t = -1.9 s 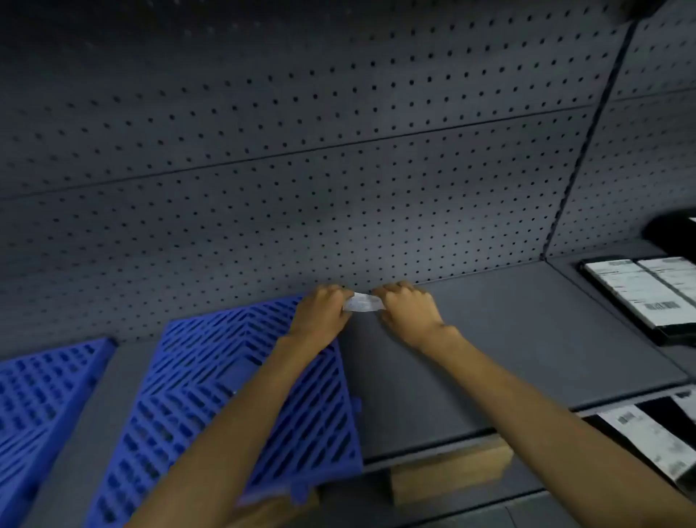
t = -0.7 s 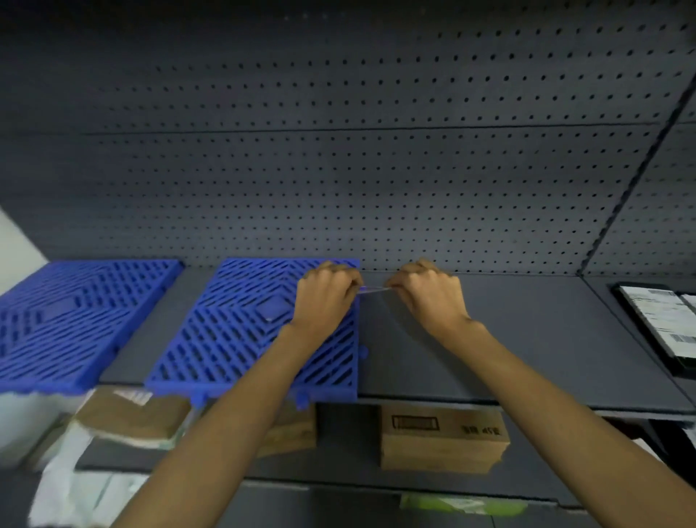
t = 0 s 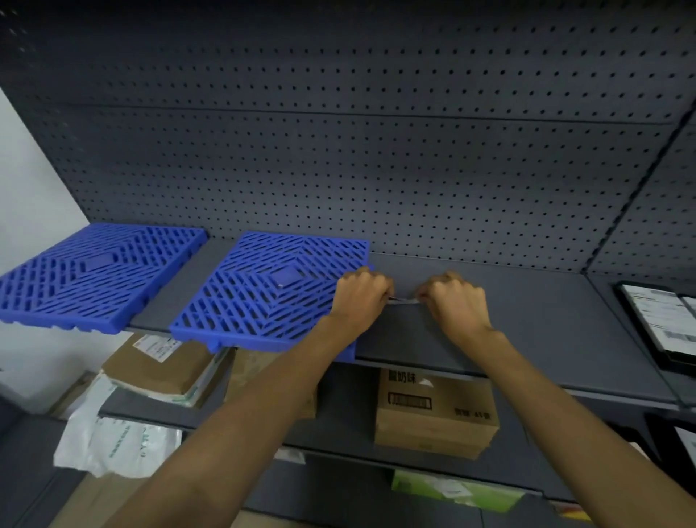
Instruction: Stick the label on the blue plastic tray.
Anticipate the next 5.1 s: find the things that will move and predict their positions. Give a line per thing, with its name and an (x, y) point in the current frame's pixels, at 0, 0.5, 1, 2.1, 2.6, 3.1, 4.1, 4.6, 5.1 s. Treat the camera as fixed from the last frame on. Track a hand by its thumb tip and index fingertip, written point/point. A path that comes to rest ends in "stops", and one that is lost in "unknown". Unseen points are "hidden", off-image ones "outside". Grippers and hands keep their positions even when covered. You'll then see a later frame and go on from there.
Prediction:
white paper label: (405, 300) (347, 268) (157, 277) (91, 300) stops
white paper label: hidden hidden hidden (432, 304) (432, 304) (408, 307) (324, 293) (246, 326) (258, 342)
left hand: (382, 284)/(386, 289) (308, 258)/(314, 261) (48, 279)/(63, 277) (107, 273)/(121, 266) (292, 280)/(301, 274) (392, 305)/(398, 291) (306, 282)/(311, 282) (228, 331)/(243, 315) (267, 344)/(284, 313)
right hand: (430, 296)/(421, 294) (356, 266)/(349, 266) (92, 269)/(89, 267) (151, 291)/(160, 281) (344, 307)/(348, 288) (423, 314)/(418, 295) (346, 293)/(339, 291) (274, 340)/(268, 325) (324, 388)/(327, 354)

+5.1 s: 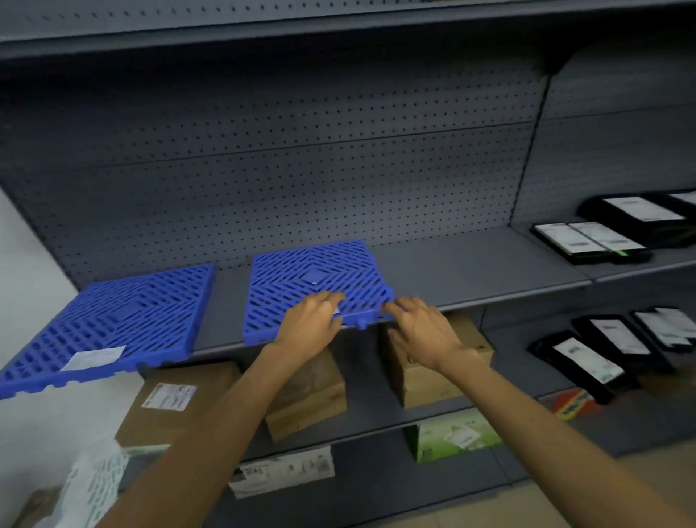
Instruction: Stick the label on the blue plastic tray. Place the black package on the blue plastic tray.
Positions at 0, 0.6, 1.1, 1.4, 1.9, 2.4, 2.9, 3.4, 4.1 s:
black package with shipping label: (636, 218) (636, 218) (636, 218) (636, 218) (620, 217) (626, 219) (664, 213) (691, 207) (607, 404)
black package with shipping label: (681, 202) (681, 202) (681, 202) (681, 202) (680, 215) (652, 223) (658, 223) (641, 213) (424, 303)
left hand: (339, 314)/(340, 291) (588, 312)/(586, 296) outside outside (690, 214)/(669, 207) outside/(643, 209) outside/(689, 208) outside (639, 436)/(602, 440)
right hand: (393, 330)/(384, 308) (680, 358)/(676, 345) outside outside outside outside outside outside (648, 360)/(602, 283)

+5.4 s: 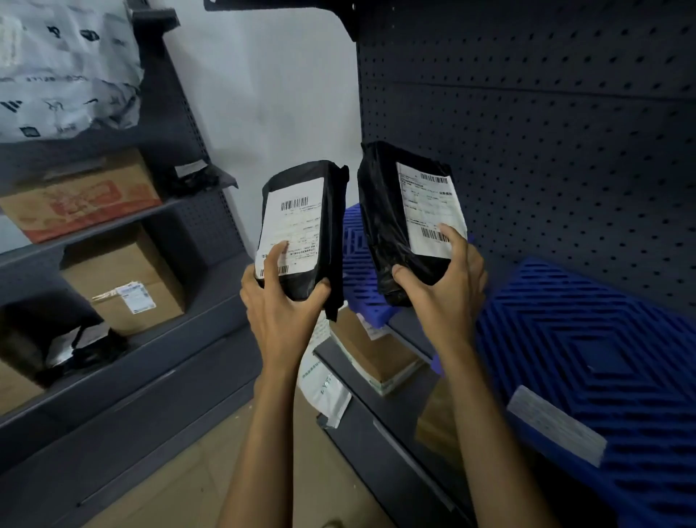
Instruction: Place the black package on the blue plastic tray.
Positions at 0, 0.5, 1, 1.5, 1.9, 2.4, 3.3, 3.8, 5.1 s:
black package with shipping label: (300, 232) (326, 204) (333, 213) (330, 230) stops
black package with shipping label: (414, 221) (408, 226) (409, 229) (430, 248) stops
left hand: (325, 283)/(289, 244) (332, 239)/(316, 206) (343, 240)/(333, 215) (434, 327)/(454, 293) outside unknown
right hand: (398, 267)/(439, 225) (376, 253)/(420, 227) (373, 251)/(416, 226) (507, 367)/(533, 325) unknown

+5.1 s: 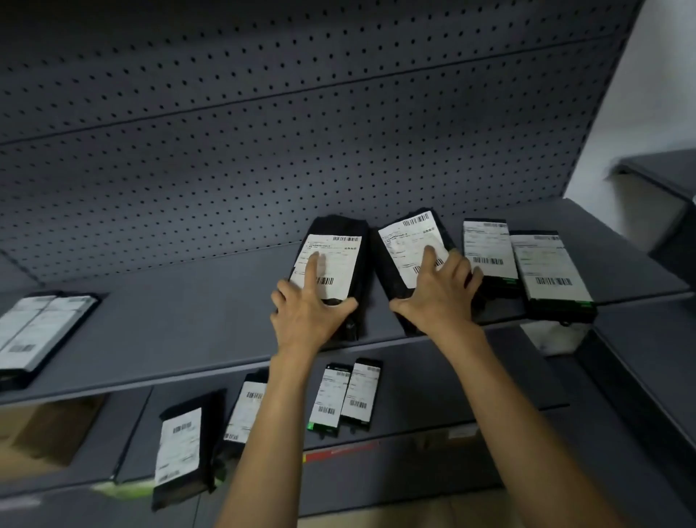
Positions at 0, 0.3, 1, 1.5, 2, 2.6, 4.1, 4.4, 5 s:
black package with shipping label: (329, 272) (290, 284) outside outside outside outside outside outside outside
black package with shipping label: (416, 261) (382, 252) (123, 319) outside outside outside outside outside outside
left hand: (353, 298)/(311, 251) (320, 314)/(263, 274) outside outside outside outside outside outside outside
right hand: (390, 302)/(431, 249) (369, 297)/(403, 237) (90, 403)/(113, 308) outside outside outside outside outside outside

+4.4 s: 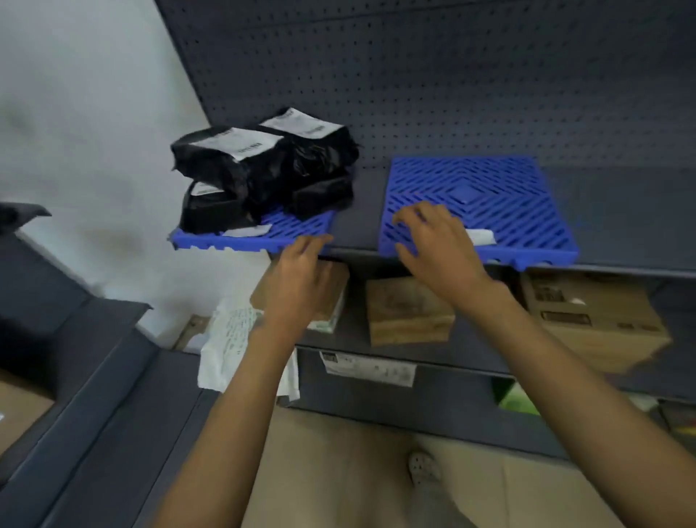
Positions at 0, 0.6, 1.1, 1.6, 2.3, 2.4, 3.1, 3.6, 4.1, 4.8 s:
left hand: (323, 266)/(328, 236) (640, 382)/(652, 360) outside outside outside outside outside outside outside outside
right hand: (399, 242)/(399, 220) outside outside outside outside outside outside outside outside outside

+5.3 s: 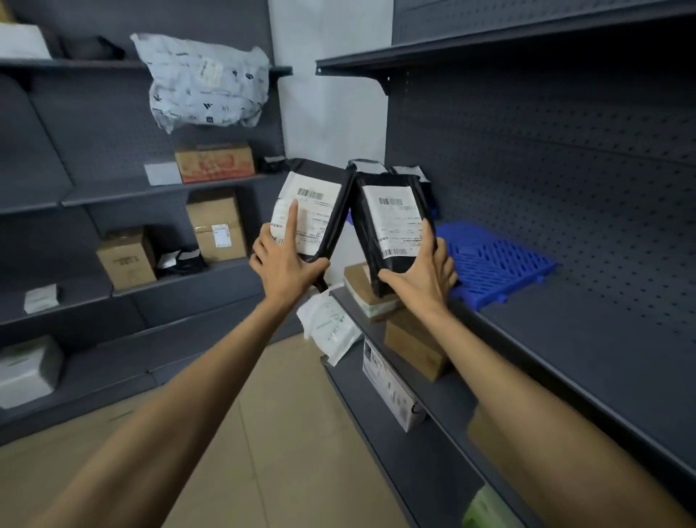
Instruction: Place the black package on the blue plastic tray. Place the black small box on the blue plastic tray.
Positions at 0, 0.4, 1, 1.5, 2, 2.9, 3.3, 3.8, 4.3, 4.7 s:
black package with shipping label: (310, 212) (337, 145) (368, 137) (379, 154) (367, 150) hidden hidden hidden hidden hidden
black package with shipping label: (391, 224) (399, 151) (405, 145) (396, 156) (392, 158) hidden hidden hidden hidden hidden
left hand: (325, 260)/(290, 202) (350, 177)/(326, 137) (368, 157)/(359, 140) (379, 155)/(376, 152) (384, 147)/(389, 142) (649, 387)/(692, 375) outside outside outside outside
right hand: (379, 273)/(429, 221) (390, 186)/(425, 151) (388, 164)/(416, 152) (371, 166)/(401, 155) (392, 178)/(413, 159) outside unknown

